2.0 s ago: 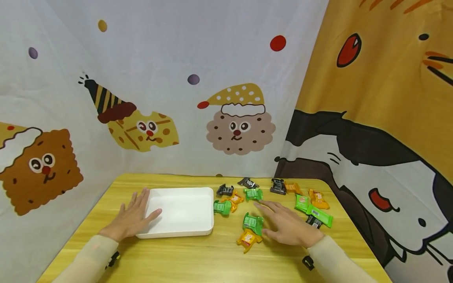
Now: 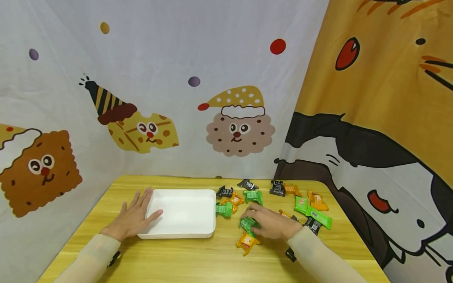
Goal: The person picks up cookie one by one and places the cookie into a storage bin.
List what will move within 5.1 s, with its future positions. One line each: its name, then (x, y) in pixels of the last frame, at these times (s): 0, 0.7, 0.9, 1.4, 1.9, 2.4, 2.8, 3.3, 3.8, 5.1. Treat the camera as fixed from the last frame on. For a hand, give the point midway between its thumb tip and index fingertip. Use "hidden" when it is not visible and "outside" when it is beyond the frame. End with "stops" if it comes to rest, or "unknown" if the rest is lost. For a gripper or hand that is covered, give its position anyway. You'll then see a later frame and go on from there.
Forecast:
green cookie packet: (248, 225) (248, 222) (247, 219) (233, 211) (210, 205) (186, 206) (172, 210) (162, 216) stops
right hand: (247, 225) (248, 220) (245, 217) (233, 209) (209, 204) (185, 205) (173, 208) (165, 208) (186, 209) (242, 241)

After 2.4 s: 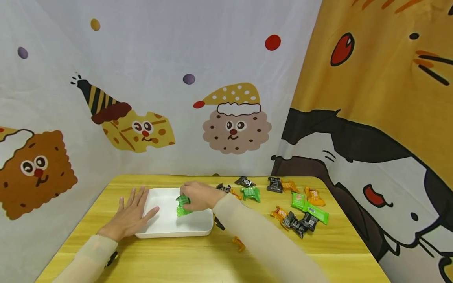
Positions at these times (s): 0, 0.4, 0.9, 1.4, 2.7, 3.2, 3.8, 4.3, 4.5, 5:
green cookie packet: (183, 205) (169, 209) (159, 215) stops
right hand: (183, 204) (170, 207) (162, 207) (183, 208) (239, 239) (239, 242) stops

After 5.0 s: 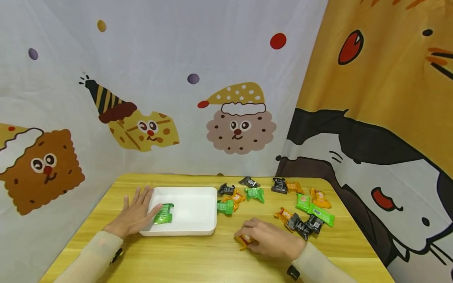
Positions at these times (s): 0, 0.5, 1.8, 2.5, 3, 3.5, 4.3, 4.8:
orange cookie packet: (244, 240) (241, 236) (226, 222) (208, 219) (191, 221) (178, 221) (169, 223) (174, 224)
right hand: (242, 244) (239, 238) (223, 224) (204, 222) (187, 223) (177, 224) (167, 228) (175, 222)

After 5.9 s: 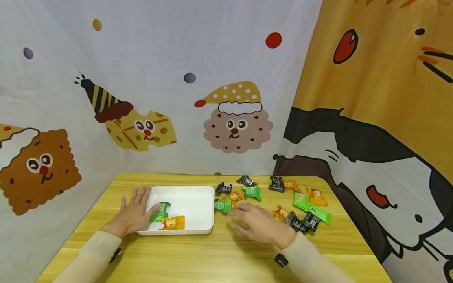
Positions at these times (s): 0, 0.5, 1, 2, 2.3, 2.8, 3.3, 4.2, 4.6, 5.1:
black cookie packet: (311, 222) (311, 222) (311, 222) (311, 224) (311, 223) (310, 222) (307, 219) (293, 218) (284, 216) (261, 215)
right hand: (232, 222) (267, 217) (295, 219) (312, 227) (313, 225) (310, 225) (307, 222) (292, 220) (282, 219) (259, 217)

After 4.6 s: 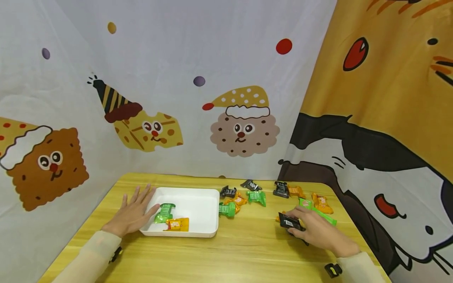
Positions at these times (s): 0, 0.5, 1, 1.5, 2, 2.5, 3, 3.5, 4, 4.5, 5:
black cookie packet: (290, 222) (266, 220) (243, 217) (230, 216) (212, 216) (201, 221) (196, 225) (198, 227) stops
right hand: (287, 225) (264, 222) (241, 219) (227, 217) (209, 219) (200, 223) (195, 227) (198, 223) (210, 216) (224, 210) (223, 209)

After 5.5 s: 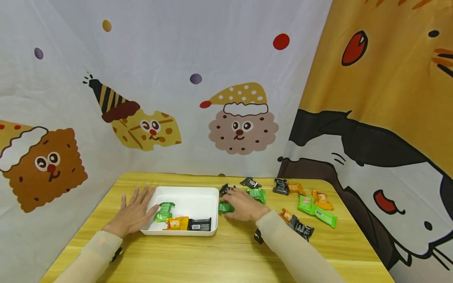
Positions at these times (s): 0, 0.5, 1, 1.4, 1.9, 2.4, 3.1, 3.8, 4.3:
green cookie packet: (226, 208) (227, 208) (226, 207) (226, 206) (225, 203) (225, 202) (218, 200) (201, 204) (191, 208)
right hand: (223, 209) (226, 210) (225, 209) (225, 207) (224, 204) (223, 202) (217, 200) (202, 205) (192, 211)

